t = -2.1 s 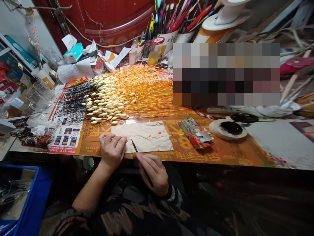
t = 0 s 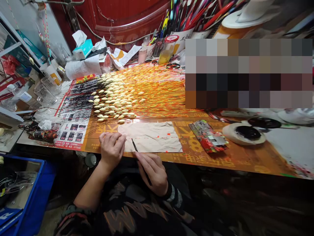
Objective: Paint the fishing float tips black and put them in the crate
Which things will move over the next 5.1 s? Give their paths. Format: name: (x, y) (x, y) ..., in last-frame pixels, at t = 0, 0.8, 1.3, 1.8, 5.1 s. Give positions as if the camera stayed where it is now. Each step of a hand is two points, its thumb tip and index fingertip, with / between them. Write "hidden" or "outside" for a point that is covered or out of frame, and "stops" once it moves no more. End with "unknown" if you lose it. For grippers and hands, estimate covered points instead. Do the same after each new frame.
thin black paintbrush: (141, 162) (139, 162) (136, 162) (135, 162) hidden
left hand: (124, 140)/(126, 136) (124, 141)/(126, 136) (121, 141)/(123, 134) (121, 141)/(123, 135) (73, 101)/(71, 98)
right hand: (140, 162)/(137, 154) (137, 162)/(134, 154) (135, 163)/(131, 155) (134, 162)/(130, 153) unknown

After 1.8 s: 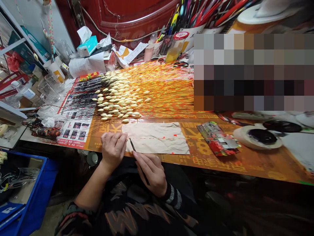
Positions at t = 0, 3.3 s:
left hand: (126, 141)/(127, 134) (77, 98)/(75, 95)

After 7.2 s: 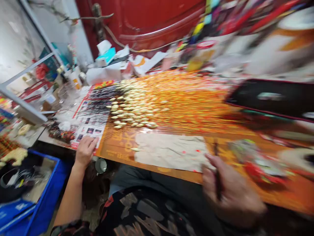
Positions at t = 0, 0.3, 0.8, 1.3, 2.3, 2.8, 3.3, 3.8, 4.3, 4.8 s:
thin black paintbrush: (217, 170) (224, 166) outside outside outside outside outside (312, 209) (311, 207) (300, 208)
fishing float with cream body and striped tip: (135, 149) (136, 140) (138, 142) stops
left hand: (95, 145)/(101, 138) (139, 152)/(146, 144) (196, 150)/(200, 145) (191, 148)/(197, 144) (195, 149)/(200, 145) stops
right hand: (202, 168)/(213, 159) (209, 166)/(225, 154) outside outside outside outside unknown

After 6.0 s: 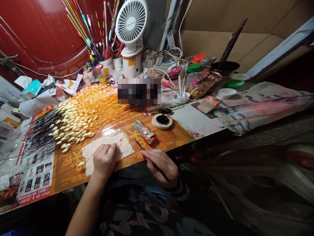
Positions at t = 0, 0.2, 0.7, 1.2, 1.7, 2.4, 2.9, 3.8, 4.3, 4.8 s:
thin black paintbrush: (151, 160) (150, 159) (150, 159) (153, 160) (150, 159) (147, 161) (145, 161) (145, 161) (143, 165) (142, 165)
right hand: (148, 159)/(145, 153) (147, 159)/(143, 153) (146, 158)/(143, 152) (148, 158)/(145, 152) (147, 159)/(142, 152) (144, 161)/(140, 155) (143, 161)/(138, 154) (143, 161)/(139, 155) (140, 163)/(135, 157) (139, 164)/(135, 158)

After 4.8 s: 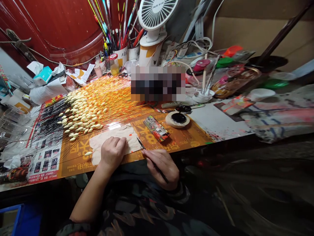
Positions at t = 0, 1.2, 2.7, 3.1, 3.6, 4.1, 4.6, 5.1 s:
thin black paintbrush: (152, 160) (206, 148) (203, 148) (145, 164) (144, 162) (144, 164) (140, 163) (137, 164)
left hand: (126, 142)/(126, 141) (125, 142)/(126, 139) (118, 146)/(119, 142) (113, 147)/(115, 143) stops
right hand: (148, 159)/(146, 152) (193, 145)/(188, 136) (196, 144)/(186, 139) (143, 163)/(140, 156) (142, 163)/(138, 155) (141, 164)/(137, 157) (139, 164)/(133, 156) (136, 167)/(131, 159)

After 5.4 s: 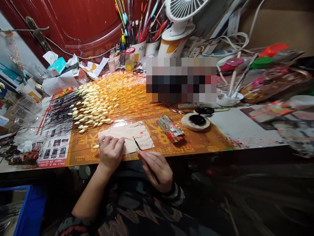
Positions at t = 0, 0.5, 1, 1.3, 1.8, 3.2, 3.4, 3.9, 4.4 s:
thin black paintbrush: (146, 160) (143, 162) (141, 164) (140, 163) (140, 166) (131, 165) (132, 165) (131, 166) (127, 165)
left hand: (123, 143)/(125, 138) (123, 143)/(124, 139) (123, 143)/(124, 138) (123, 143)/(124, 139) (119, 143)/(120, 140) (113, 146)/(114, 142) stops
right hand: (144, 162)/(141, 154) (141, 163)/(137, 155) (139, 164)/(136, 156) (138, 164)/(134, 156) (137, 165)/(134, 158) (131, 166)/(126, 158) (131, 166)/(126, 158) (130, 168)/(124, 160) (128, 166)/(122, 159)

